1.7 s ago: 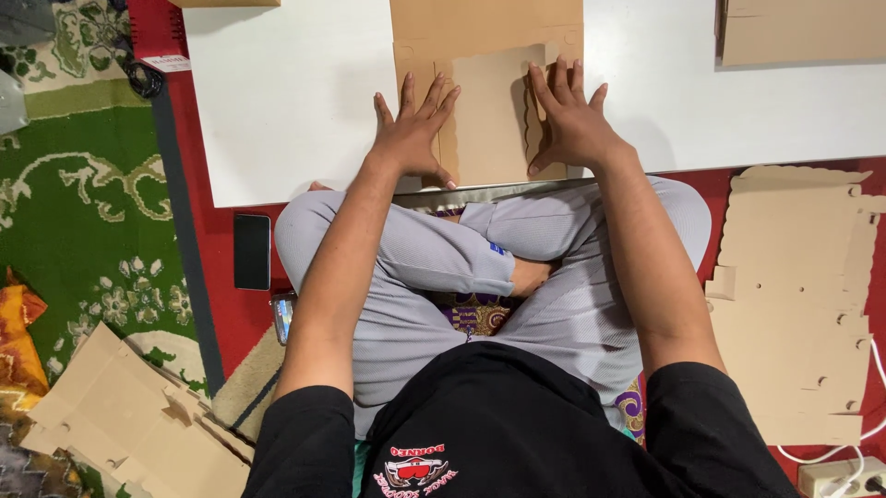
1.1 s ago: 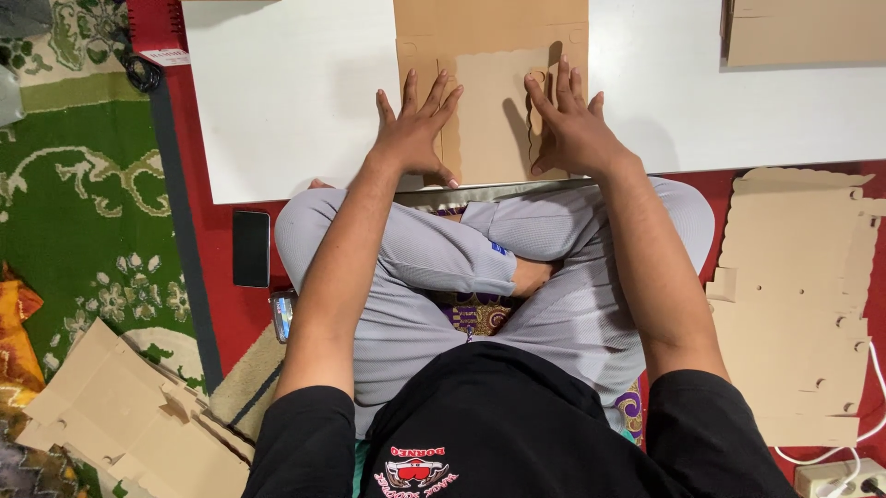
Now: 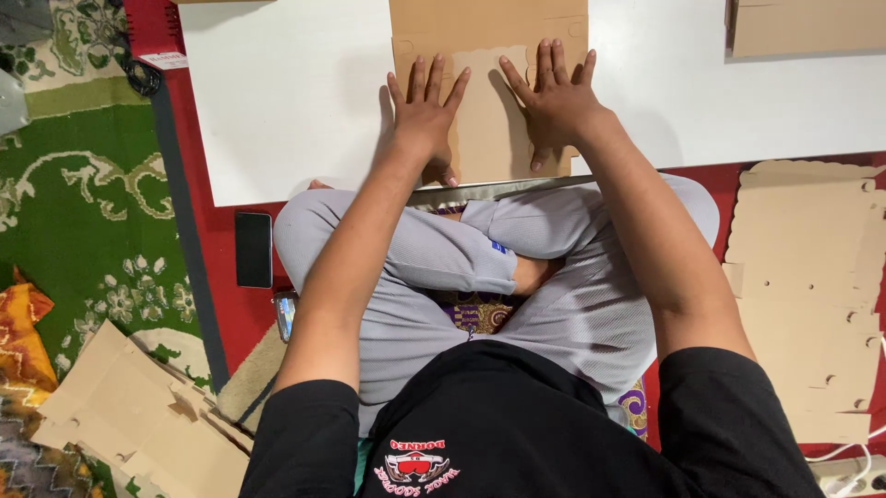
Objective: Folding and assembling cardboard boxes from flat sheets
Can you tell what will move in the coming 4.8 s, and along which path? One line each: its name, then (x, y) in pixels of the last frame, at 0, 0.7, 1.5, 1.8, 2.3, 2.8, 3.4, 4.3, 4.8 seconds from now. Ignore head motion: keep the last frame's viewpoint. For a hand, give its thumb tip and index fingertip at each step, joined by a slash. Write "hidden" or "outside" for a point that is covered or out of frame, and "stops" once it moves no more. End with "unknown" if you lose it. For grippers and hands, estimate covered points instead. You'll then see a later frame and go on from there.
left hand: (450, 186)/(466, 69) (453, 187)/(469, 69) (455, 181)/(470, 116) (453, 185)/(470, 134) (448, 195)/(473, 143) (453, 183)/(467, 164) (455, 185)/(461, 174) (454, 172)/(452, 160) (439, 100)/(414, 48)
right hand: (536, 177)/(503, 60) (537, 174)/(505, 74) (535, 172)/(510, 82) (536, 160)/(512, 98) (535, 175)/(510, 123) (536, 174)/(513, 132) (542, 184)/(518, 135) (546, 163)/(539, 130) (560, 101)/(568, 51)

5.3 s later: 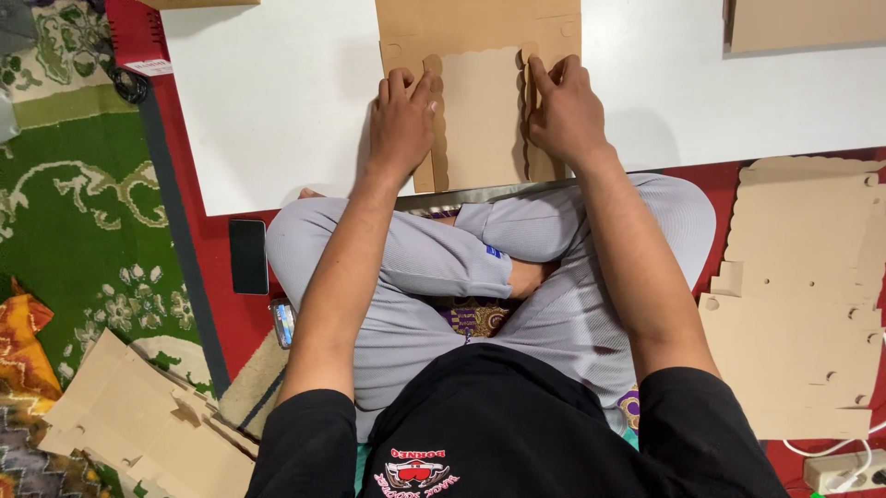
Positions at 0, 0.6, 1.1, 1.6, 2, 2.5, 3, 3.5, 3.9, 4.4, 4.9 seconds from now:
brown cardboard box blank with scalloped edge: (480, 89) (480, 91) (482, 90) (481, 88) (479, 87) (478, 87) (478, 103) (482, 100) (613, 66) (555, 74) (483, 79)
left hand: (432, 107)/(430, 75) (439, 111)/(430, 75) (439, 113)/(428, 79) (439, 113)/(427, 70) (439, 106)/(424, 55) (439, 108)/(421, 52) (439, 158)/(425, 129) (391, 135)/(384, 116) (323, 191)/(294, 120) (447, 149)/(411, 107) (414, 149)/(351, 112)
right hand: (539, 118)/(534, 58) (525, 113)/(531, 59) (525, 120)/(537, 61) (522, 125)/(539, 61) (522, 121)/(538, 51) (525, 123)/(538, 37) (545, 149)/(561, 101) (539, 157)/(543, 132) (621, 136)/(632, 98) (628, 93)/(633, 78) (501, 170)/(501, 155)

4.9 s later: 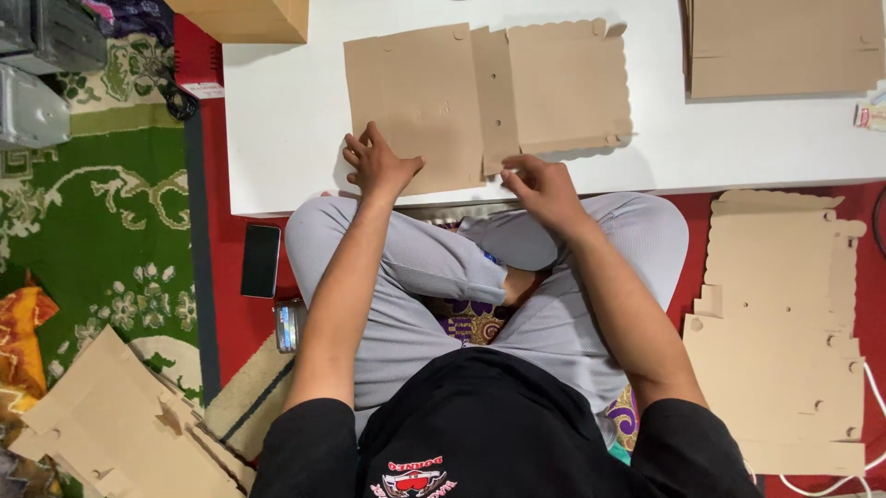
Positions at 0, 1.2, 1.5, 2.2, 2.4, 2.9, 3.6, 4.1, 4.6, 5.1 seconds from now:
brown cardboard box blank with scalloped edge: (487, 102) (497, 108) (500, 107) (475, 99) (491, 104) (514, 92) (509, 101) (514, 96) (503, 89) (497, 89)
left hand: (425, 161)/(374, 128) (388, 154)/(350, 123) (388, 133)/(360, 120) (344, 124)/(320, 87) (405, 116)/(388, 72) (457, 139)/(456, 111) (467, 162)/(456, 123) (463, 174)/(467, 153) (463, 168)/(463, 137) (463, 169)/(461, 142)
right hand: (501, 174)/(500, 163) (498, 195)/(495, 161) (498, 195)/(494, 162) (481, 179)/(487, 133) (507, 143)/(512, 106) (564, 104)/(568, 81) (528, 132)/(544, 92) (488, 195)/(502, 158) (526, 176)/(515, 146) (494, 187)/(481, 165)

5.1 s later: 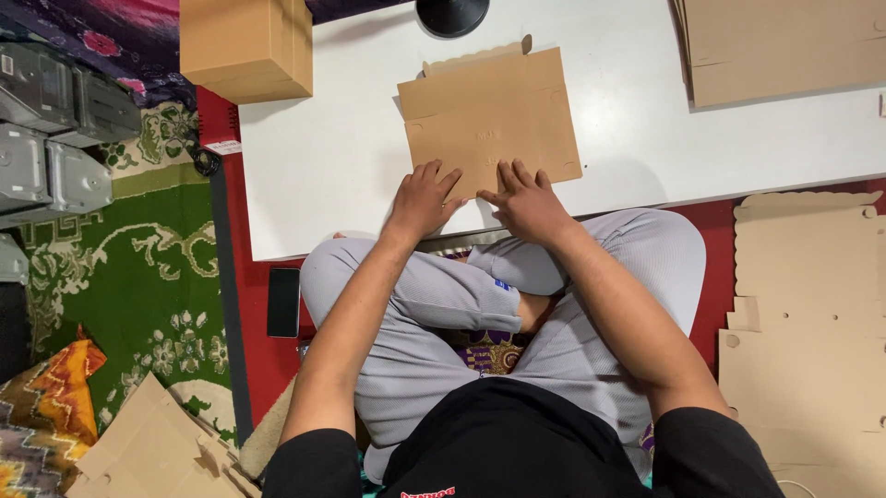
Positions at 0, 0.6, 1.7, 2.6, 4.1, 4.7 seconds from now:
right hand: (494, 214)/(481, 195) (485, 219)/(475, 199) (545, 203)/(551, 196) (493, 217)/(492, 202) (498, 221)/(495, 206) (484, 224)/(484, 215)

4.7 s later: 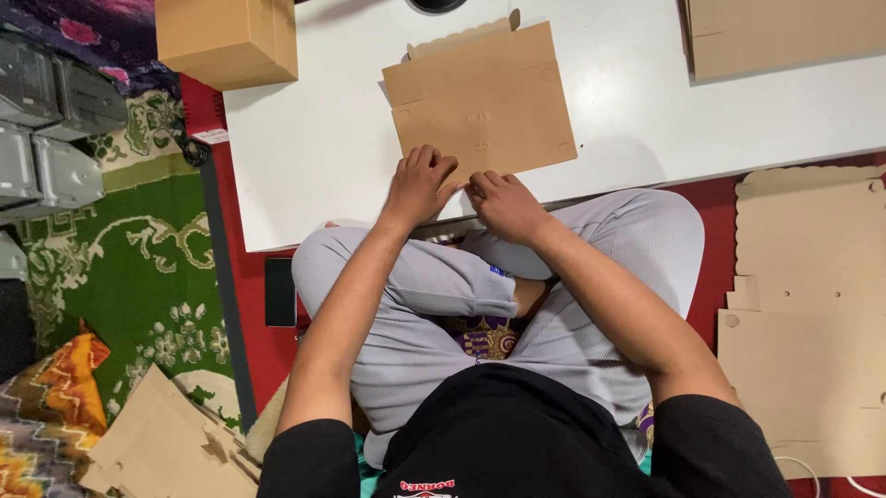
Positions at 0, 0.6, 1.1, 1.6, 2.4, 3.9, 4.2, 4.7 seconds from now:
left hand: (458, 188)/(453, 167) (448, 184)/(446, 168) (446, 186)/(447, 175) (471, 196)/(468, 177) (442, 184)/(435, 186) (440, 182)/(434, 186) (430, 181)/(424, 182) (461, 194)/(462, 176)
right hand: (477, 208)/(477, 199) (523, 187)/(527, 185) (524, 189)/(527, 172) (491, 195)/(490, 182) (539, 178)/(545, 173) (538, 176)/(545, 174) (527, 182)/(530, 171) (493, 196)/(489, 181)

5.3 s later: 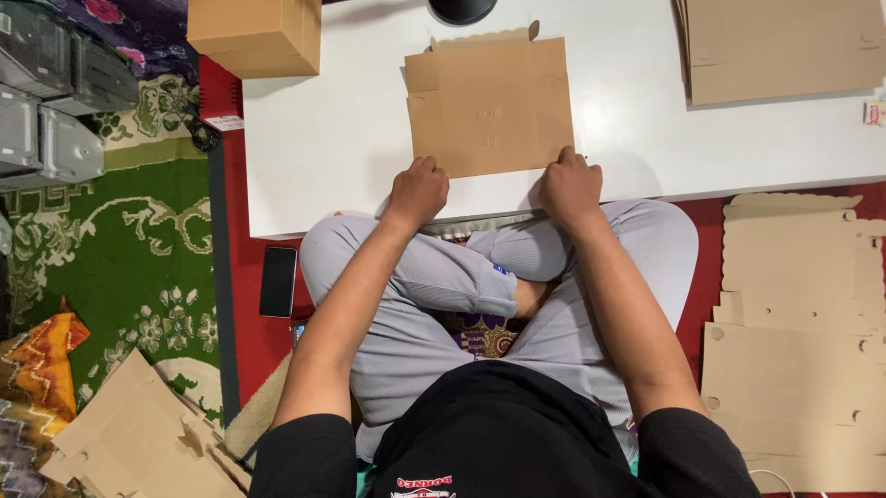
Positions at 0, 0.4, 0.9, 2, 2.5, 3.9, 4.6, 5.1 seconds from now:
left hand: (445, 178)/(437, 184) (470, 191)/(467, 172) (481, 192)/(478, 174) (450, 181)/(439, 179) (480, 193)/(478, 173) (485, 163)/(464, 165) (483, 171)/(464, 165) (453, 175)/(440, 170)
right hand: (552, 183)/(555, 177) (513, 193)/(505, 171) (495, 194)/(494, 181) (531, 178)/(530, 171) (491, 194)/(492, 187) (500, 169)/(512, 167) (519, 162)/(536, 158) (553, 161)/(566, 159)

